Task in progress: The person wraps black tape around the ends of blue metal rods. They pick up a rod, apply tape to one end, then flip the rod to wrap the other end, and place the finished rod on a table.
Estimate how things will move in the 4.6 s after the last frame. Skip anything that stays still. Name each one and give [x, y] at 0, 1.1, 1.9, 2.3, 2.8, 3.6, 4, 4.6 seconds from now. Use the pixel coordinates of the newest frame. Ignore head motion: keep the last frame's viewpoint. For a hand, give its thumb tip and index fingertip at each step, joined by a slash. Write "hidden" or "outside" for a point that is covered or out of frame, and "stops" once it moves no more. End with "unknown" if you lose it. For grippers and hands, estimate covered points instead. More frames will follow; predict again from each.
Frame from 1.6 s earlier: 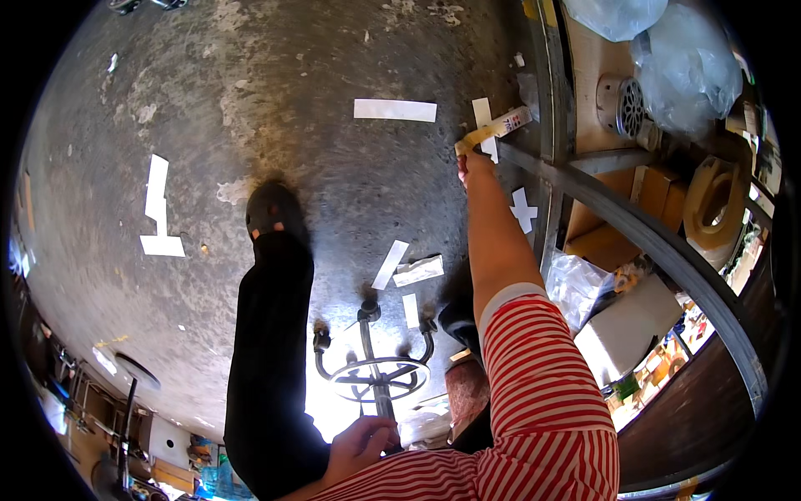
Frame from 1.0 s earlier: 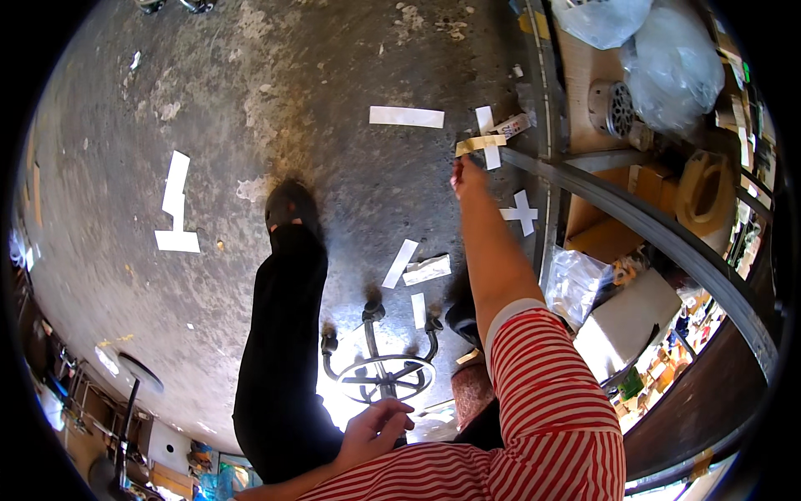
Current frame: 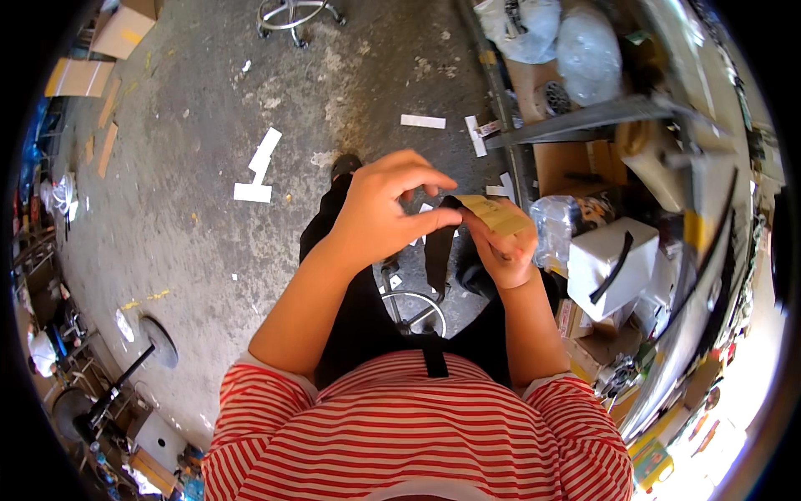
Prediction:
dark sandpaper strip with tan back: [461, 204] [526, 216] [111, 152] [165, 215] stops
left hand: [445, 202]/[446, 187] [570, 475]/[565, 472] [114, 253]/[123, 260] [287, 389]/[282, 393] [280, 371]/[280, 373] [276, 348]/[275, 349] [278, 247]/[278, 241] [396, 253]/[396, 242]
right hand: [468, 218]/[465, 212] [549, 429]/[554, 444] [571, 360]/[577, 351] [569, 354]/[572, 347] [552, 326]/[555, 318] [553, 327]/[554, 323] [535, 278]/[535, 277] [546, 189]/[548, 194]

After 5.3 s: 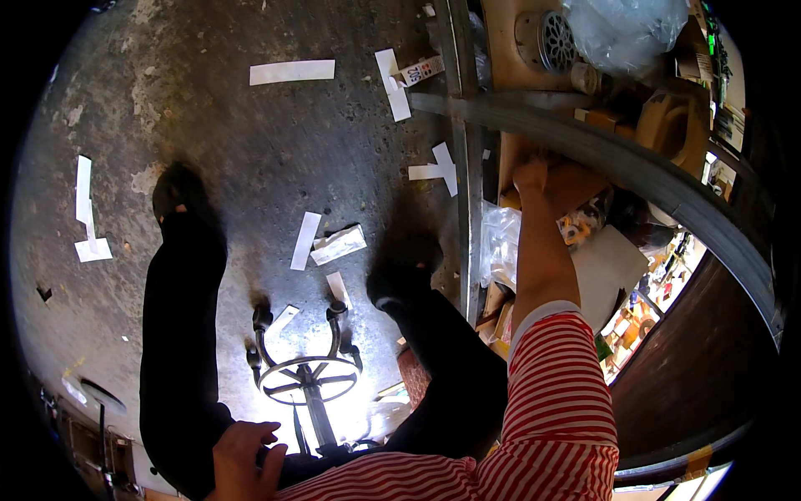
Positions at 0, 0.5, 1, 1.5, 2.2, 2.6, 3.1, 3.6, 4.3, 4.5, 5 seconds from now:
small tape roll: hidden hidden hidden hidden [501, 430] [521, 390] [501, 393] [467, 392] [496, 336] stops
left hand: [277, 446]/[273, 429] [277, 466]/[266, 441] [179, 468]/[202, 439] outside outside outside unknown
right hand: [521, 163]/[526, 159] [531, 155]/[534, 158] outside outside outside outside outside [484, 474]/[497, 473] [440, 434]/[439, 430] [420, 437]/[419, 433] [396, 435]/[394, 431]

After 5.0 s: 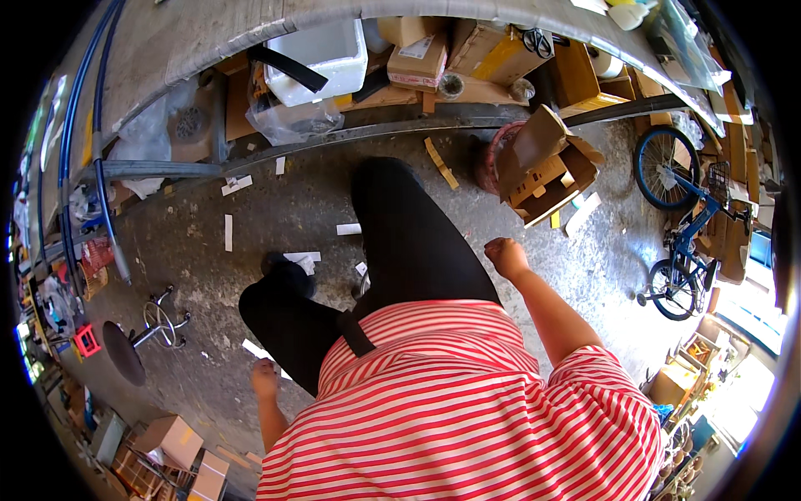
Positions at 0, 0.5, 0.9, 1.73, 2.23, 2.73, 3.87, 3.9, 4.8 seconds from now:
long dark sandpaper strip with tan back: [441, 163] [441, 163] [442, 163] [390, 215] [360, 268] [272, 358] [206, 282] [205, 274] [137, 175]
dark blue metal rod: [98, 150] [98, 150] [98, 150] [98, 150] [98, 150] [98, 150] [98, 150] [98, 150] [78, 231]
left hand: [266, 362]/[266, 362] [358, 343]/[353, 335] [444, 406]/[454, 388] [442, 385]/[445, 374] [440, 371]/[440, 365] [312, 325]/[309, 317] [107, 281]/[94, 266] [95, 264]/[80, 247] [104, 222]/[96, 236]
right hand: [488, 250]/[488, 248] [462, 209]/[464, 200] [457, 189]/[457, 177] [415, 211]/[408, 207] [386, 267]/[378, 267] [324, 379]/[298, 395] [195, 257]/[213, 261] [196, 248]/[213, 254] [154, 176]/[157, 189]

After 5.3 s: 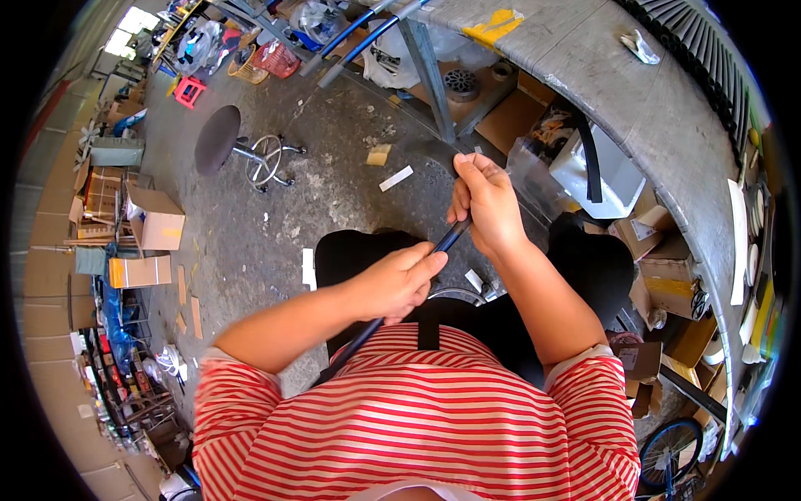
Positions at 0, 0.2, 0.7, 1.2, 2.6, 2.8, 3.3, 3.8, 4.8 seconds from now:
long dark sandpaper strip with tan back: [428, 150] [451, 146] [426, 178] [427, 170] [427, 140] [430, 164] [434, 139] [437, 153] [445, 171]
dark blue metal rod: [370, 328] [397, 317] [390, 311] [395, 314] [434, 288] [413, 321] [414, 311] [428, 297] [413, 315]
left hand: [444, 253]/[434, 274] [438, 239]/[444, 265] [430, 224]/[447, 241] [442, 230]/[455, 250] [479, 248]/[466, 260] [471, 243]/[468, 265] [473, 253]/[464, 261] [478, 277]/[463, 257] [477, 268]/[461, 260]
right hand: [459, 155]/[457, 172] [491, 152]/[480, 161] [478, 176]/[473, 195] [479, 179]/[464, 189] [493, 157]/[461, 187] [498, 160]/[457, 176] [488, 160]/[453, 174] [484, 160]/[452, 182] [489, 162]/[446, 174]

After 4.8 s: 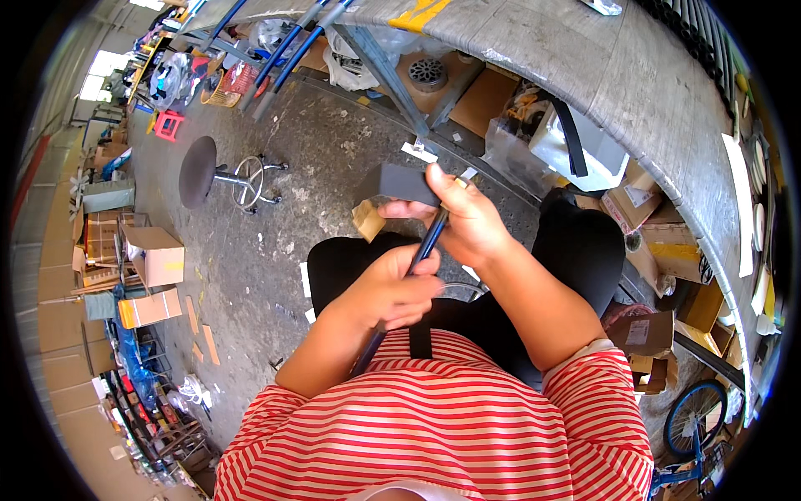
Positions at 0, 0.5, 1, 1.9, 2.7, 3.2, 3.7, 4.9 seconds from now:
long dark sandpaper strip with tan back: [390, 182] [378, 163] [376, 138] [366, 138] [376, 147] [381, 150] [396, 169] [384, 151]
dark blue metal rod: [379, 336] [376, 343] [374, 339] [388, 309] [378, 331] [392, 310] [392, 310] [394, 303]
right hand: [435, 163]/[394, 184] [442, 149]/[405, 172] [440, 148]/[409, 168] [435, 147]/[406, 168] [435, 150]/[406, 169] [437, 151]/[406, 169] [433, 154]/[400, 174] [433, 147]/[408, 166]

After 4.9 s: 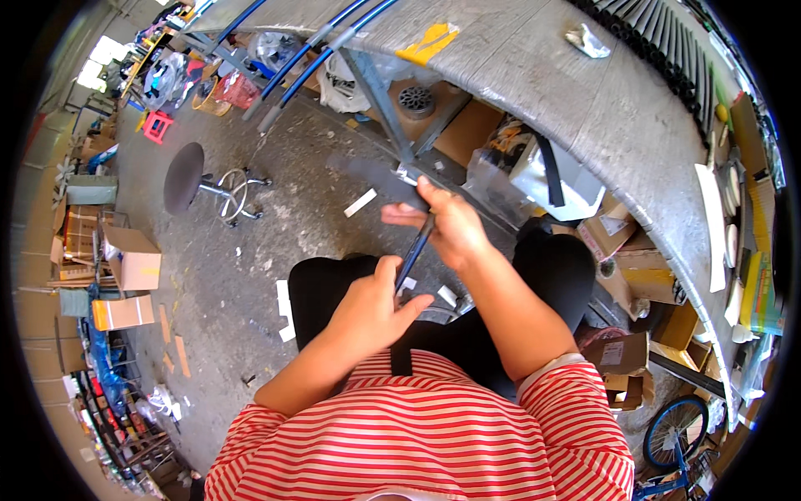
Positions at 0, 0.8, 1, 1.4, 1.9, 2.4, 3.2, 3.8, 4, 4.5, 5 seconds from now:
long dark sandpaper strip with tan back: [378, 173] [388, 159] [392, 189] [383, 182] outside [489, 13] stops
dark blue metal rod: [380, 318] [365, 335] [365, 336] [358, 334] [352, 333] [346, 321] [358, 353] [355, 340] [339, 337] [239, 262] [202, 178]
crumpled white cloth: [586, 41] [586, 41] [586, 41] [586, 41] [586, 41] [587, 39] [441, 244] [593, 94] stops
left hand: [431, 296]/[410, 284] [413, 278]/[411, 290] [422, 289]/[407, 288] [413, 289]/[398, 289] [405, 278]/[397, 287] [399, 263]/[392, 273] [416, 295]/[407, 306] [407, 269]/[399, 294] [413, 291]/[398, 307] [382, 273]/[365, 256] [239, 236]/[260, 193]
right hand: [425, 173]/[399, 189] [429, 168]/[411, 191] [427, 172]/[406, 192] [422, 163]/[402, 188] outside/[506, 33] [585, 33]/[596, 35] [425, 232]/[438, 225] [490, 132]/[502, 104] [398, 255]/[424, 253] [388, 236]/[400, 260] [407, 220]/[415, 249]

